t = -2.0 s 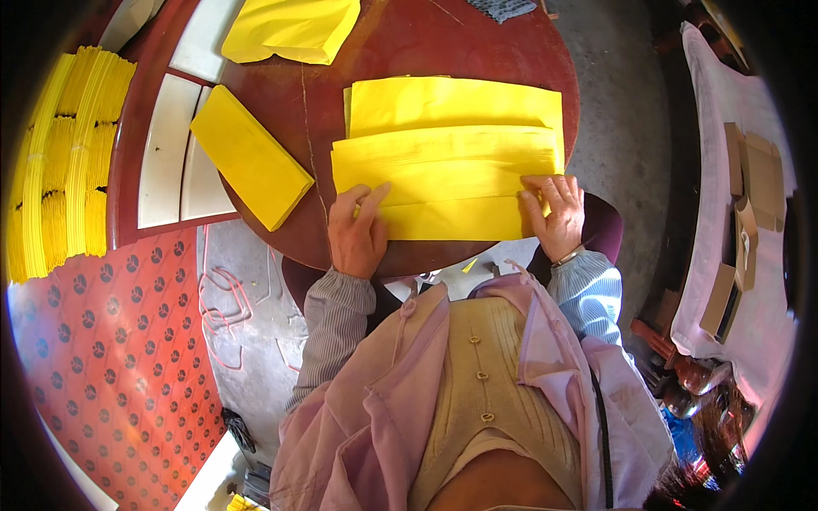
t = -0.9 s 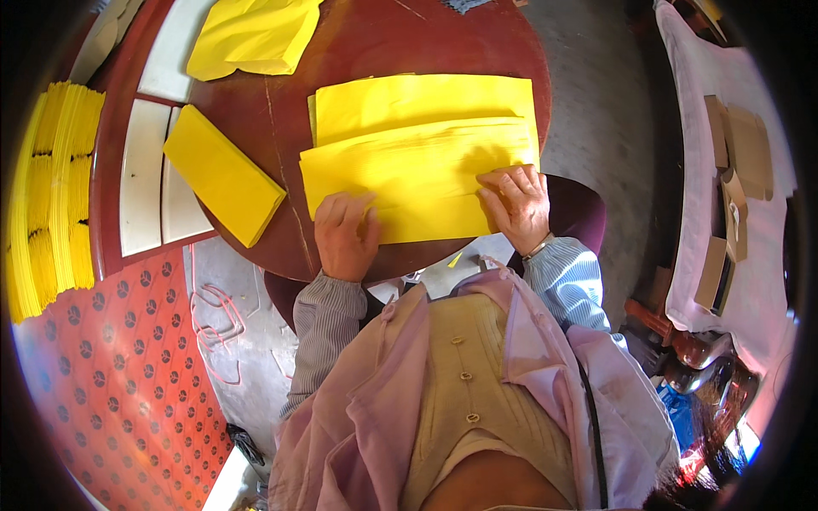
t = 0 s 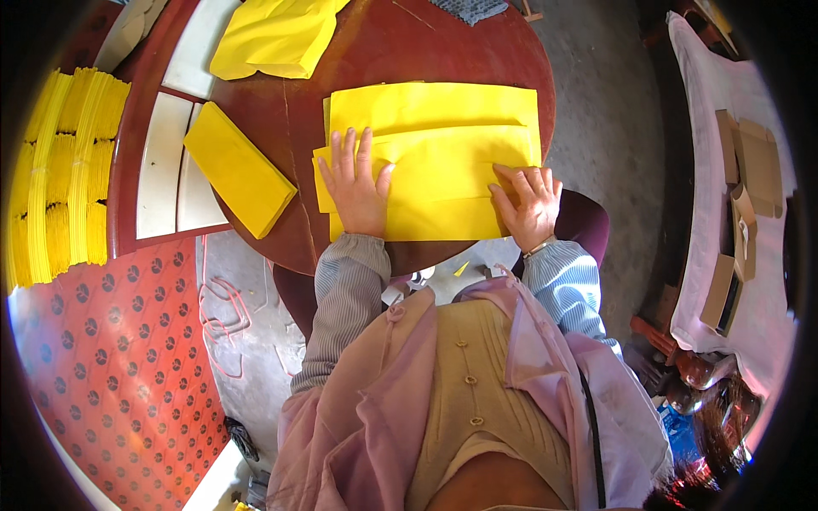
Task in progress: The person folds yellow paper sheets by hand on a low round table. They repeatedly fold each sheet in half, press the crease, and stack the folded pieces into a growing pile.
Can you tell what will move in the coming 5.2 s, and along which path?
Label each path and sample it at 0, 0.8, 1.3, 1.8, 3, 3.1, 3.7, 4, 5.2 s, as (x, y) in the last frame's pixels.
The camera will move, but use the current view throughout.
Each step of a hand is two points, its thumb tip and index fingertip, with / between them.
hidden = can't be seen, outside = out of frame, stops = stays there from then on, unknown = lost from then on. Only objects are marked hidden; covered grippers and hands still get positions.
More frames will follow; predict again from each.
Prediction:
folded yellow paper: (427, 164) (422, 166) (426, 166) (426, 167) (419, 169) (422, 174) (239, 174) (251, 160) (245, 165)
left hand: (388, 164)/(364, 136) (379, 161)/(371, 132) (380, 161)/(375, 133) (375, 163)/(357, 132) (425, 230)/(438, 208) (425, 205)/(435, 187) (210, 175)/(212, 153) (223, 154)/(228, 151) (273, 146)/(237, 129)
right hand: (496, 187)/(501, 169) (510, 180)/(512, 165) (417, 184)/(409, 146) (464, 156)/(480, 117) (499, 127)/(504, 121) (509, 133)/(509, 127) (321, 188)/(316, 181) (286, 176)/(286, 167) (436, 21)/(437, 1)

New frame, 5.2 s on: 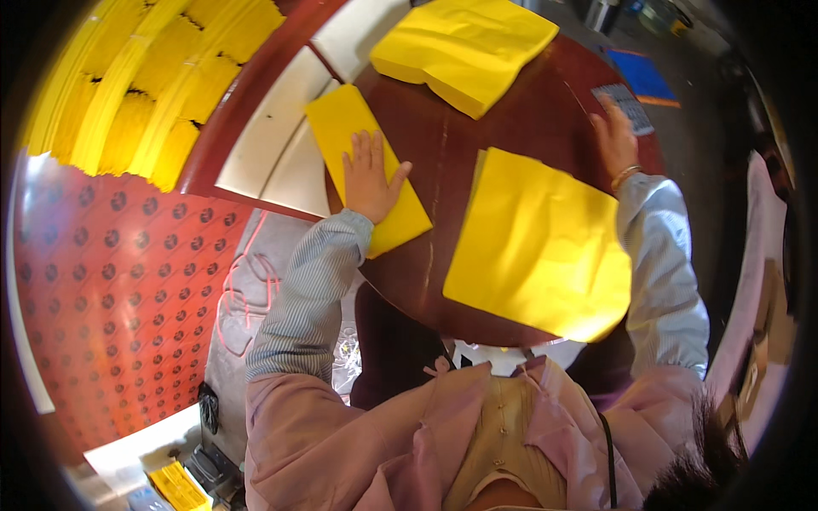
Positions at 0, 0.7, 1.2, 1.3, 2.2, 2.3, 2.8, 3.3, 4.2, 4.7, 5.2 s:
unfolded yellow paper sheets: (542, 241) (542, 241) (542, 241) (542, 241) (542, 241) (542, 241) (542, 241) (542, 241) (554, 226) (551, 221) (548, 218)
left hand: (406, 166)/(374, 129) (429, 359)/(438, 343) unknown
right hand: (592, 118)/(598, 99) (623, 116)/(626, 102) (592, 285)/(594, 258) (585, 290)/(587, 262) (598, 321)/(597, 304) (590, 323)/(590, 307) (583, 329)/(582, 316) (619, 124)/(623, 110) (585, 325)/(581, 316) (584, 313)/(586, 305) (583, 313)/(589, 305)

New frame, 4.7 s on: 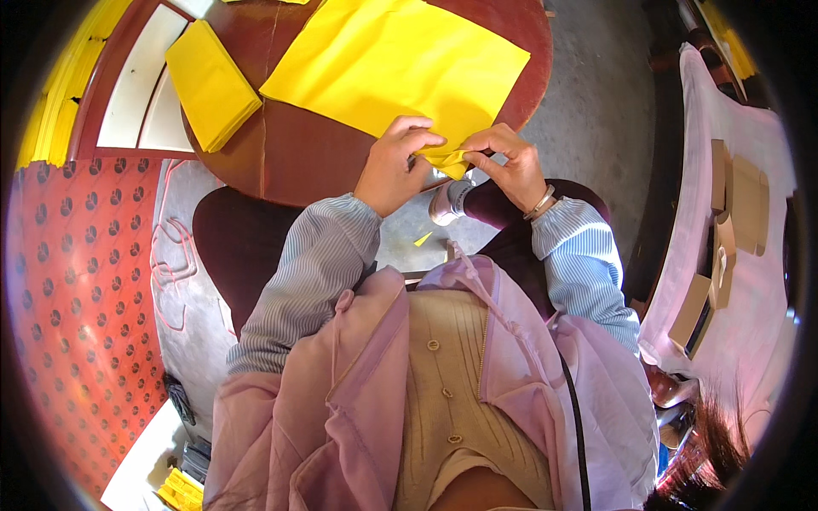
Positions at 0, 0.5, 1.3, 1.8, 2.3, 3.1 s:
left hand: (422, 155)/(437, 141) (435, 145)/(431, 138) stops

